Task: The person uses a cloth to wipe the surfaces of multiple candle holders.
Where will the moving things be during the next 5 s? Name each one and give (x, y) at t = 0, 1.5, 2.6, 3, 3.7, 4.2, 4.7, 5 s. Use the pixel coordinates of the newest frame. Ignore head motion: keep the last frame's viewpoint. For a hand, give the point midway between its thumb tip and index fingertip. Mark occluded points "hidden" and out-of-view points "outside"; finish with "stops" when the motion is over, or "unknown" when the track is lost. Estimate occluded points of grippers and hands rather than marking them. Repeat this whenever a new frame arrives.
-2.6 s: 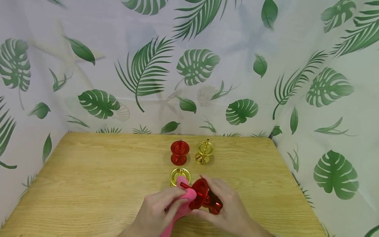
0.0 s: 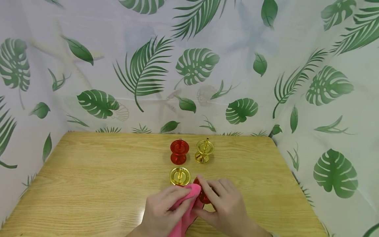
large red candle holder: (205, 195) (210, 197) (208, 193) (208, 193) (208, 193) (213, 188) (214, 193) (211, 197)
pink cloth with black edging: (186, 208) (187, 204) (187, 206) (189, 205) (187, 207) (186, 207) (168, 206) (161, 198)
left hand: (199, 189) (196, 198) (195, 192) (197, 193) (195, 192) (190, 192) (177, 182) (170, 174)
right hand: (199, 185) (204, 184) (210, 177) (209, 179) (209, 178) (215, 183) (216, 188) (214, 191)

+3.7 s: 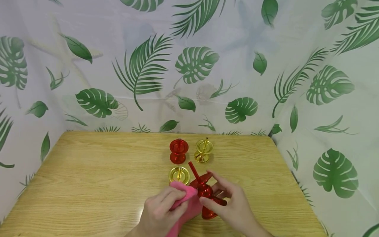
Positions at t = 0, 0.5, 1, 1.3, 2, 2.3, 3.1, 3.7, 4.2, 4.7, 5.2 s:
large red candle holder: (207, 193) (212, 188) (213, 193) (210, 197) (205, 207) (205, 208) (203, 210) (200, 221) (203, 211) (205, 206) (198, 220)
pink cloth with black edging: (185, 206) (184, 207) (167, 206) (159, 197) (187, 187) (189, 191) (191, 196) (187, 207) (190, 193) (183, 190) (187, 200)
left hand: (193, 192) (188, 192) (175, 181) (168, 174) (199, 195) (201, 201) (200, 205) (198, 199) (198, 201) (196, 206) (194, 201)
right hand: (208, 177) (214, 182) (214, 188) (213, 190) (205, 200) (204, 202) (202, 206) (205, 210) (203, 204) (202, 200) (204, 209)

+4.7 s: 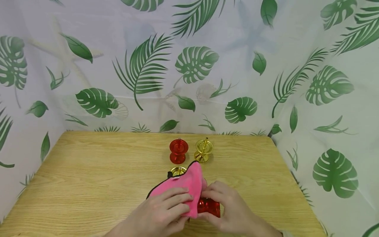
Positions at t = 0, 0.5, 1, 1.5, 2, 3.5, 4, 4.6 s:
large red candle holder: (204, 205) (198, 219) (202, 215) (203, 213) (217, 197) (206, 184) stops
pink cloth with black edging: (182, 190) (186, 200) (190, 196) (189, 195) (176, 206) (187, 199) stops
left hand: (196, 205) (194, 201) (196, 204) (197, 206) (187, 183) (201, 179) stops
right hand: (202, 200) (203, 209) (200, 207) (202, 208) (219, 190) (210, 177) stops

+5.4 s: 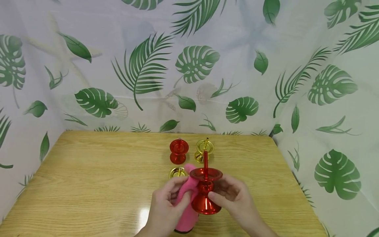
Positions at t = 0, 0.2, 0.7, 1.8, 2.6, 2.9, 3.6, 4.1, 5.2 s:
large red candle holder: (205, 188) (208, 186) (208, 182) (209, 184) (209, 184) (208, 188) (209, 183) (208, 187) (226, 173)
pink cloth with black edging: (187, 200) (191, 203) (190, 200) (189, 202) (190, 203) (188, 202) (190, 201) (187, 198) (174, 198)
left hand: (198, 180) (199, 179) (201, 183) (201, 183) (200, 182) (199, 182) (200, 185) (198, 183) (177, 177)
right hand: (212, 179) (214, 178) (213, 176) (213, 178) (215, 174) (215, 179) (214, 177) (216, 175) (230, 163)

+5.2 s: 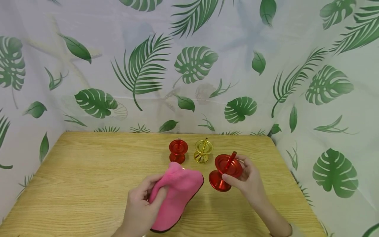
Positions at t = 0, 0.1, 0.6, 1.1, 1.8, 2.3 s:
large red candle holder: (225, 172) (227, 168) (232, 154) stops
pink cloth with black edging: (174, 197) (168, 196) (147, 194) (127, 183) (133, 172) (139, 166)
left hand: (176, 176) (171, 175) (147, 168) (126, 158) (131, 148) (136, 146)
right hand: (229, 162) (231, 159) (236, 146) stops

